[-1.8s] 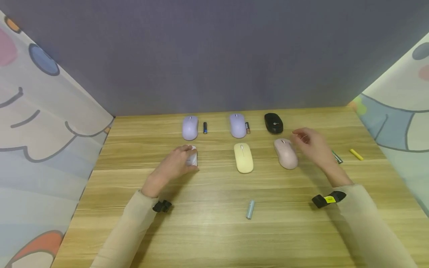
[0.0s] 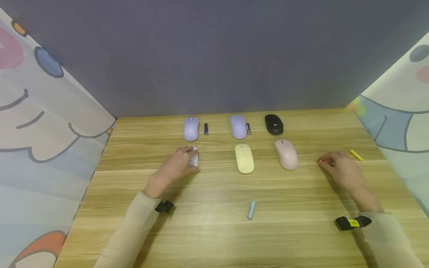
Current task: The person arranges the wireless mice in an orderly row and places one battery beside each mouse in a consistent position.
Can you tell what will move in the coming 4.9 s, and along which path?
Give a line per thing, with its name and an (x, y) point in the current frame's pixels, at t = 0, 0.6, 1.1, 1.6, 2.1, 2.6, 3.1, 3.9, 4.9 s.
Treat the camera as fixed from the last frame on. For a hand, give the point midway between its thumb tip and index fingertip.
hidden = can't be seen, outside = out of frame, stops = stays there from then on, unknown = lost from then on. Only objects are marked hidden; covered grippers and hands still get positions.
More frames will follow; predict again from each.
red battery: (321, 160) (306, 146) (292, 130) (291, 125) (288, 125) stops
right hand: (323, 165) (309, 146) (294, 128) (292, 124) (289, 122) (288, 121) (287, 121) (288, 120) (315, 126)

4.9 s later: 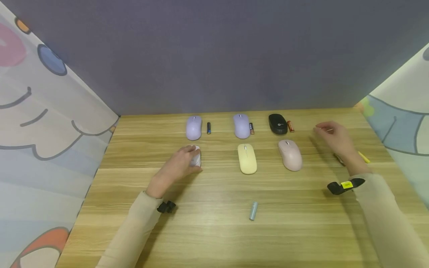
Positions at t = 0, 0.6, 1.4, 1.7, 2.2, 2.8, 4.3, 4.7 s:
yellow battery: (364, 157) hidden hidden (360, 153) (359, 153) (359, 149) (304, 152) (303, 153)
right hand: (321, 127) (351, 138) (367, 150) (369, 154) (368, 154) (366, 148) (305, 152) (305, 152)

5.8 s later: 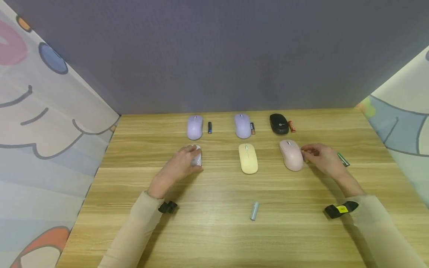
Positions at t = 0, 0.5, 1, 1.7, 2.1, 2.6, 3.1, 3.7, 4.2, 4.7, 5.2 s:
green battery: (343, 159) (343, 159) (342, 158) (340, 157) (340, 158) (337, 156) (327, 147) (299, 140) (279, 146) (270, 152) (263, 155)
right hand: (307, 152) (309, 149) (326, 147) (337, 153) (339, 155) (341, 157) (330, 147) (302, 141) (281, 148) (271, 153) (264, 156)

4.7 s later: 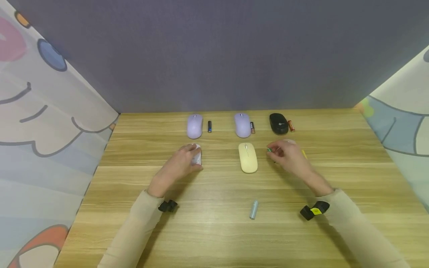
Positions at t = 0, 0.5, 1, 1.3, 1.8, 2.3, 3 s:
green battery: (270, 151) (263, 154) (261, 155) (261, 156) (261, 156) (261, 157) hidden
right hand: (271, 152) (264, 156) stops

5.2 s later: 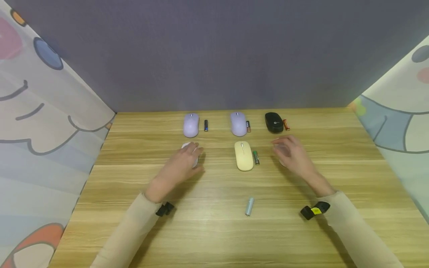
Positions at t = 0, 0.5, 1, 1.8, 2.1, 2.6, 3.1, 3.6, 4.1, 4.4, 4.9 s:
light blue battery: (249, 206) (249, 206) (249, 206) (250, 209) (250, 209) (248, 208) (241, 198) (228, 184) (212, 165) (208, 160) (207, 157)
left hand: (201, 160) (219, 173) (243, 192) (258, 214) (257, 215) (252, 215) (245, 204) (231, 188) (214, 169) (209, 163) (208, 160)

